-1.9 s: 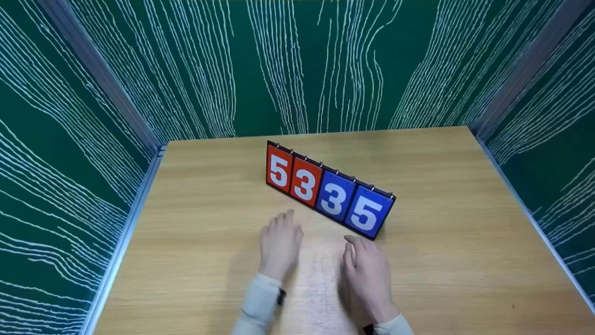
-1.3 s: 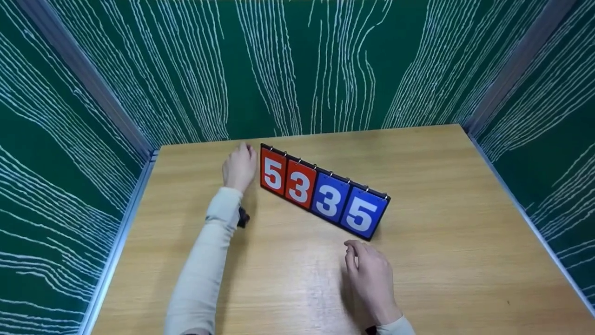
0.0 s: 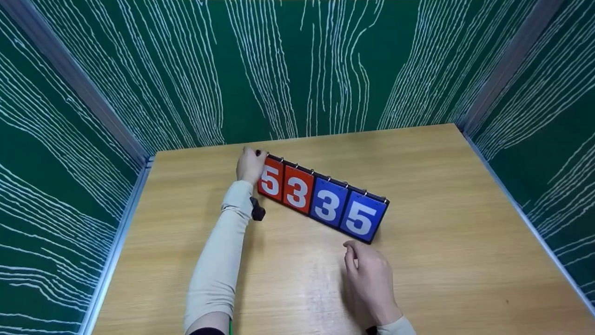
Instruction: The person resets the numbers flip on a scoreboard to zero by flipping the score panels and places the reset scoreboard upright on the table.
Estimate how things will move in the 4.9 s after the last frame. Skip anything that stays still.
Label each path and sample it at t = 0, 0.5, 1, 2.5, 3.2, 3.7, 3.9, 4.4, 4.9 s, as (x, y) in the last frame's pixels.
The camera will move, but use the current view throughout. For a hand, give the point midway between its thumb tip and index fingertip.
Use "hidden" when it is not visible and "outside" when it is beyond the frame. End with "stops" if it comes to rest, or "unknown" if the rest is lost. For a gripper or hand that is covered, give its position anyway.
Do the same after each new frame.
red and blue flip scoreboard: (314, 195) (321, 202) (328, 210) (314, 220) stops
left hand: (273, 151) (277, 156) (281, 164) (272, 167) stops
right hand: (360, 245) (358, 246) (360, 249) (400, 236) (388, 221) (387, 221) (387, 222) (389, 221) (399, 206)

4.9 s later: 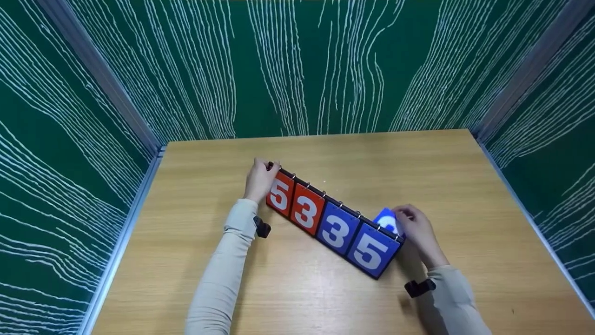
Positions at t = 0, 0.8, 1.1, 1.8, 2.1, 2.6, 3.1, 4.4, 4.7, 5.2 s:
right hand: (407, 209) (441, 183) (439, 182) (432, 195) (426, 208) (410, 234) (381, 270) (369, 287) (379, 276) (376, 273)

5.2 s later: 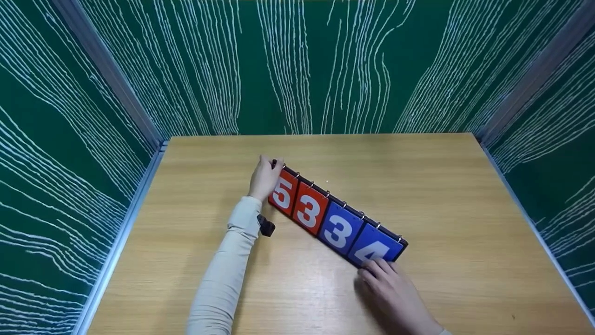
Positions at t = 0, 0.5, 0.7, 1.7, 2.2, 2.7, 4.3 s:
right hand: (377, 274) (375, 275) (374, 274) (399, 236) (406, 210) (395, 220) unknown

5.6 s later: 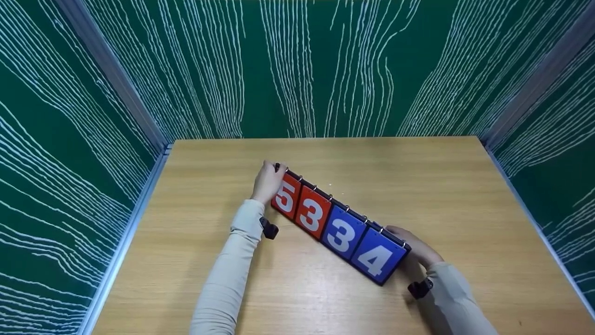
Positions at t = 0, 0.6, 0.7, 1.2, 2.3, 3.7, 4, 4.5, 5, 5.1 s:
right hand: (392, 232) (395, 230) (397, 227) (407, 220) (438, 195) (434, 198) (428, 211) (410, 239) (384, 270) (382, 273)

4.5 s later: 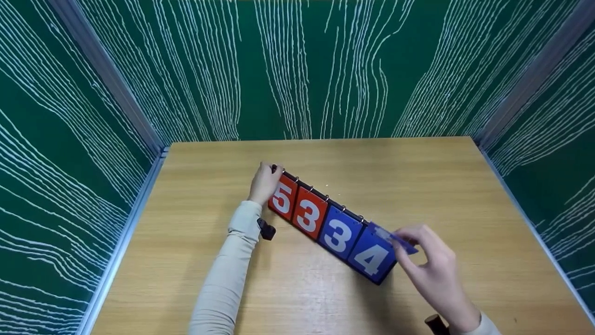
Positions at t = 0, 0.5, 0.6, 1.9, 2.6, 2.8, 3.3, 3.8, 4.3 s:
right hand: (406, 238) (381, 268) (379, 272) (369, 276) (369, 277) (368, 277) (365, 279) (361, 278) (366, 262)

